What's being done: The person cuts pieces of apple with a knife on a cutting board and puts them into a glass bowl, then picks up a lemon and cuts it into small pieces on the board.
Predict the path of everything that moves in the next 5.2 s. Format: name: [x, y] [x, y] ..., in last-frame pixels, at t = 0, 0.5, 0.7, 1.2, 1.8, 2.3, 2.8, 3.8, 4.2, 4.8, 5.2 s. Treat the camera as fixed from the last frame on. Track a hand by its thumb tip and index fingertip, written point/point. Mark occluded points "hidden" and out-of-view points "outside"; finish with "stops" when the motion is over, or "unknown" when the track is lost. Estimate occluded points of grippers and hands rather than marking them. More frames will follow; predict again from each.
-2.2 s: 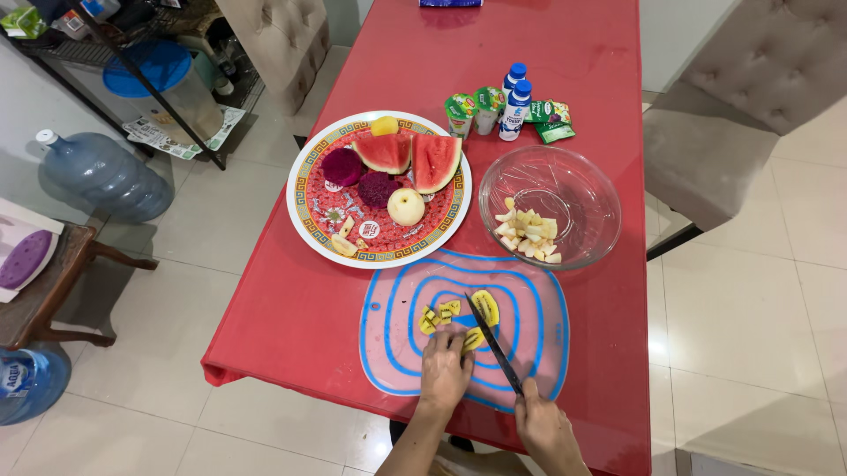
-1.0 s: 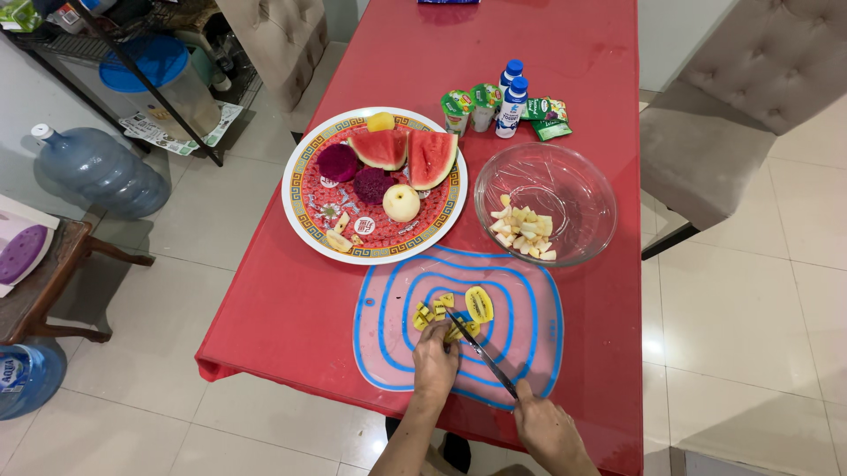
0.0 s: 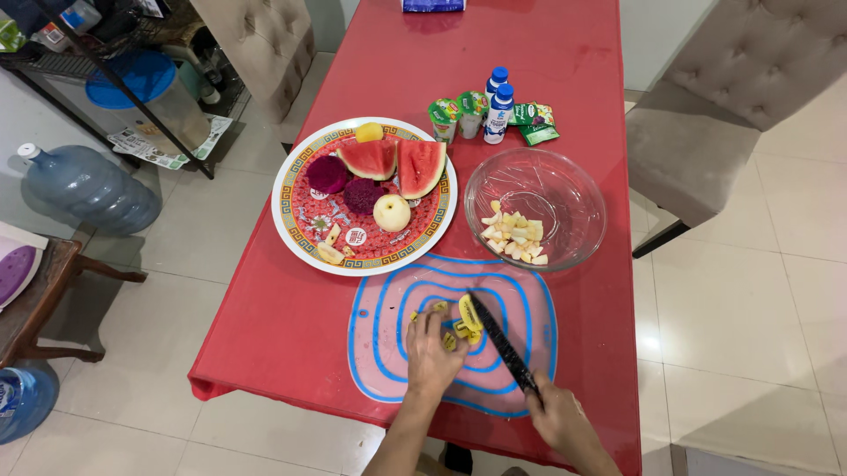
black kitchen knife: [508, 352] [507, 342] [499, 341] [495, 332] [493, 328] [504, 326] [505, 339] [494, 332] [490, 330] [493, 328] [486, 332]
thick yellow fruit slice: [470, 313] [472, 308] [470, 304] [473, 302] [477, 299] [467, 298] [475, 301] [480, 294] [481, 293] [482, 290] [488, 289]
left hand: [458, 336]/[444, 309] [469, 307]/[464, 297] [468, 306]/[465, 296] [469, 305]/[465, 295] [471, 302]/[467, 294] [461, 301]/[463, 274] [452, 305]/[462, 296] [462, 308]/[457, 306] [463, 309]/[458, 306] [451, 303]/[455, 297] [449, 305]/[450, 300]
right hand: [528, 394]/[534, 391] [528, 383]/[536, 380] [518, 377]/[525, 369] [514, 369]/[522, 369] [510, 367]/[515, 360] [517, 356]/[520, 352] [524, 375]/[531, 370] [514, 370]/[521, 368] [515, 372]/[519, 366] [515, 364]/[519, 358] [512, 368]/[516, 366]

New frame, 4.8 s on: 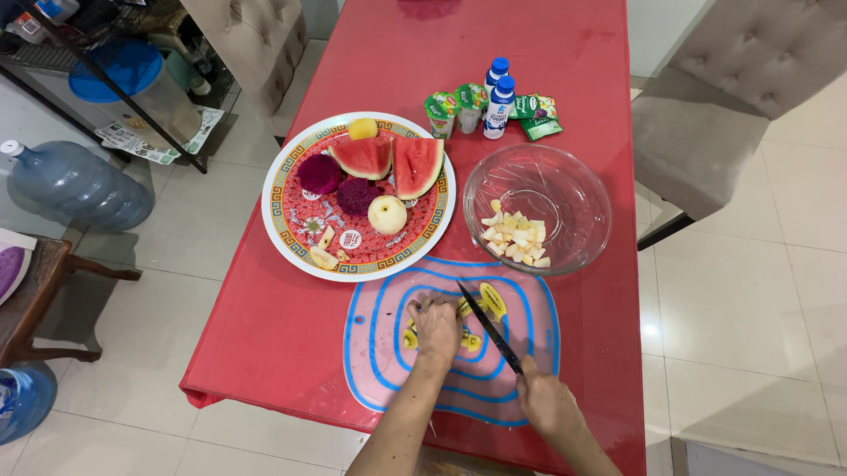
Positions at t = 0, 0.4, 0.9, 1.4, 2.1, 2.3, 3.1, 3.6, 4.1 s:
black kitchen knife: [498, 340] [491, 344] [502, 350] [545, 347] [522, 349] [518, 348] [513, 351] [510, 350] [531, 353]
chopped yellow fruit pieces: [412, 337] [412, 337] [412, 337] [412, 337] [412, 337] [412, 337] [412, 337] [412, 337] [472, 329]
left hand: [454, 314]/[457, 307] [451, 316]/[453, 310] [455, 313]/[456, 310] [490, 315]/[505, 295] [484, 318]/[483, 311] [486, 317]/[483, 312] [475, 316]/[476, 318] [478, 315]/[476, 319] [459, 326]/[463, 314]
right hand: [520, 378]/[525, 371] [518, 382]/[522, 380] [522, 380]/[518, 375] [559, 385]/[566, 388] [540, 391]/[549, 389] [537, 391]/[544, 392] [533, 392]/[540, 398] [530, 394]/[535, 385] [548, 395]/[555, 391]

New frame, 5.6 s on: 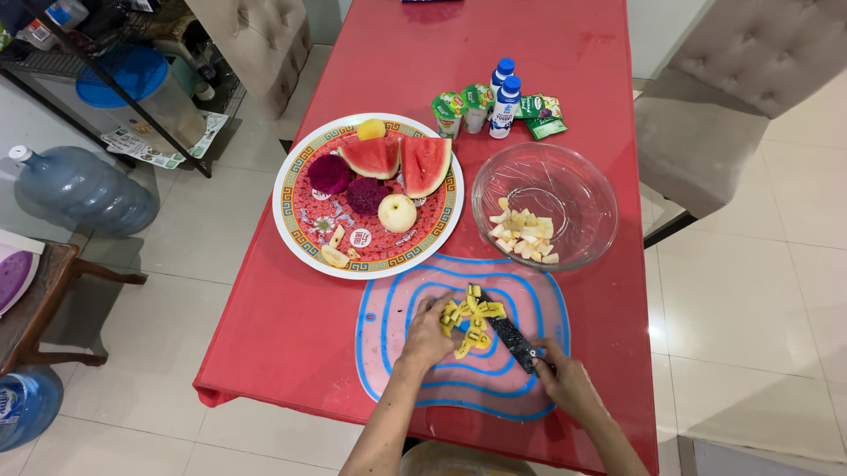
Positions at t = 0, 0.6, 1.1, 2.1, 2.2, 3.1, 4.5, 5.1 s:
black kitchen knife: [513, 341] [505, 345] [513, 340] [555, 207] [555, 204] [536, 228] [477, 342] [478, 337]
chopped yellow fruit pieces: [470, 320] [469, 320] [475, 321] [537, 174] [536, 170] [467, 300] [459, 313] [460, 309]
left hand: [461, 343]/[450, 291] [463, 330]/[459, 296] [466, 314]/[460, 276] [518, 197]/[511, 167] [521, 188]/[515, 163] [470, 221]/[476, 202] [455, 344]/[453, 285] [461, 335]/[453, 285]
right hand: [536, 361]/[535, 342] [524, 364]/[520, 350] [535, 367]/[532, 352] [574, 220]/[572, 213] [569, 215]/[569, 205] [555, 254]/[558, 236] [477, 364]/[487, 335] [481, 364]/[490, 331]

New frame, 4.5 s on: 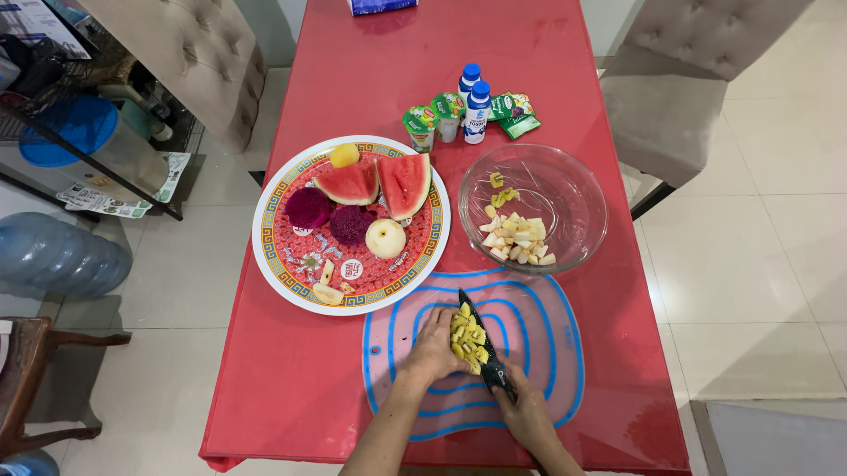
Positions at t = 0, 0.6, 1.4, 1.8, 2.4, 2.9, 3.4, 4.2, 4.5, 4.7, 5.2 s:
black kitchen knife: [491, 364] [492, 359] [499, 345] [521, 324] [541, 204] [524, 168] [536, 214] [504, 361] [481, 365] [478, 357] [483, 350]
chopped yellow fruit pieces: [468, 338] [469, 334] [482, 319] [503, 288] [525, 178] [499, 183] [499, 183] [469, 341] [464, 339] [463, 335] [462, 326]
left hand: [470, 372]/[457, 310] [474, 362]/[458, 310] [491, 332]/[468, 303] [522, 319]/[483, 247] [528, 210]/[514, 172] [509, 203]/[499, 179] [473, 253]/[471, 224] [469, 386]/[452, 307] [474, 371]/[456, 316] [471, 356]/[456, 317] [466, 332]/[454, 313]
right hand: [495, 387]/[500, 355] [499, 387]/[503, 351] [512, 377]/[512, 341] [531, 350]/[533, 315] [544, 223]/[551, 200] [534, 193]/[537, 169] [554, 242]/[555, 229] [519, 397]/[523, 379] [490, 399]/[496, 383] [489, 391]/[496, 374] [495, 380]/[497, 366]

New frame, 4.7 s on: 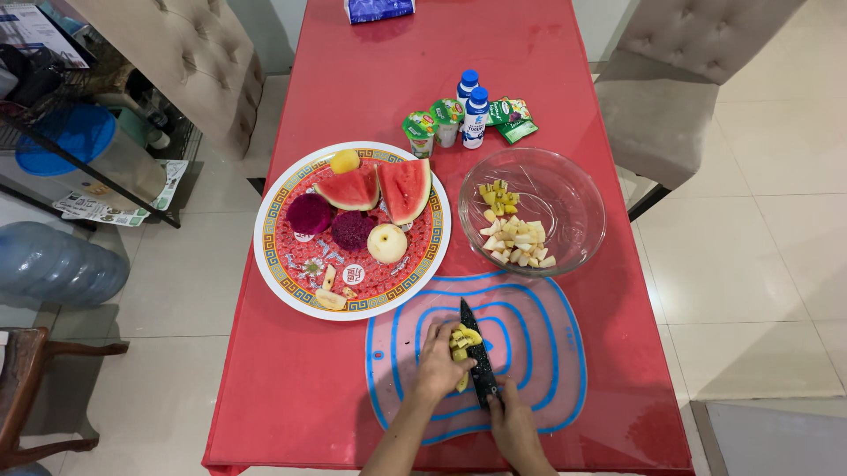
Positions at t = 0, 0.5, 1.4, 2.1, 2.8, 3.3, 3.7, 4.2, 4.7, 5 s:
black kitchen knife: [480, 364] [485, 357] [521, 278] [527, 182] [510, 299] [508, 312] [497, 336] [505, 309] [527, 234] [527, 207]
chopped yellow fruit pieces: [464, 342] [464, 333] [497, 253] [495, 201] [495, 201] [495, 201] [495, 201] [495, 201] [495, 201] [491, 194]
left hand: [473, 363]/[458, 324] [468, 339]/[456, 321] [500, 253]/[487, 242] [483, 190]/[477, 178] [463, 393]/[462, 361] [460, 335]/[458, 328] [474, 325]/[464, 313] [488, 290]/[477, 281] [509, 211]/[496, 205] [507, 194]/[494, 188]
right hand: [491, 397]/[499, 381] [498, 387]/[499, 372] [533, 302]/[536, 288] [544, 208]/[545, 193] [527, 311]/[527, 296] [525, 325]/[527, 311] [512, 354]/[515, 343] [525, 334]/[529, 321] [544, 251]/[549, 242] [541, 223]/[547, 213]

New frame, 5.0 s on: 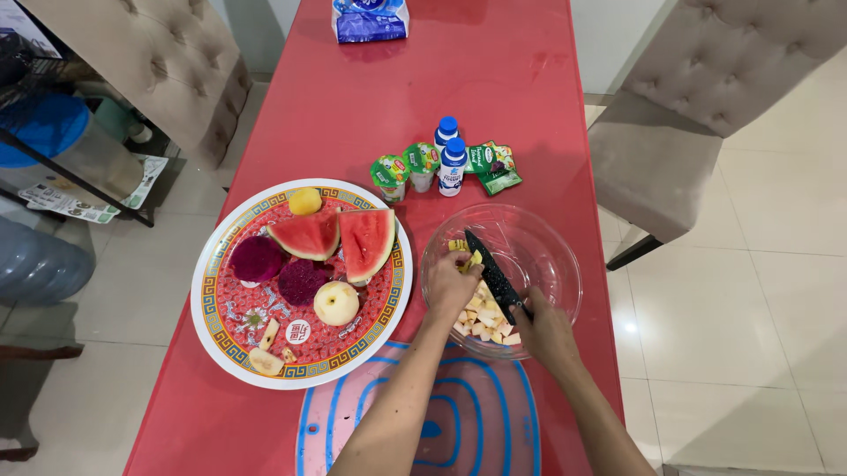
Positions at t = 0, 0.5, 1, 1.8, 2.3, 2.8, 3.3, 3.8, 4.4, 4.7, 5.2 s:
black kitchen knife: [500, 286] [503, 268] [507, 297] [478, 322] [431, 331] [436, 342] [468, 396] [446, 439] [443, 456] [437, 448] [448, 449]
round peeled yellow fruit: [304, 201] [304, 201] [304, 201] [300, 204] [319, 200] [321, 194] [415, 393] [411, 410] [408, 412] [416, 417] [418, 433]
left hand: [480, 266]/[467, 255] [455, 265]/[453, 247] [412, 301]/[413, 283] [278, 212]/[279, 191] [325, 211]/[314, 186] [315, 184]/[308, 177] [418, 399]/[404, 382] [410, 424]/[395, 406] [410, 424]/[393, 413] [414, 430]/[400, 419] [426, 468]/[397, 430]
right hand: [514, 308]/[522, 296] [520, 300]/[528, 289] [514, 318]/[518, 317] [482, 363]/[481, 360] [435, 370]/[439, 359] [438, 382]/[443, 368] [469, 443]/[477, 424] outside outside outside outside

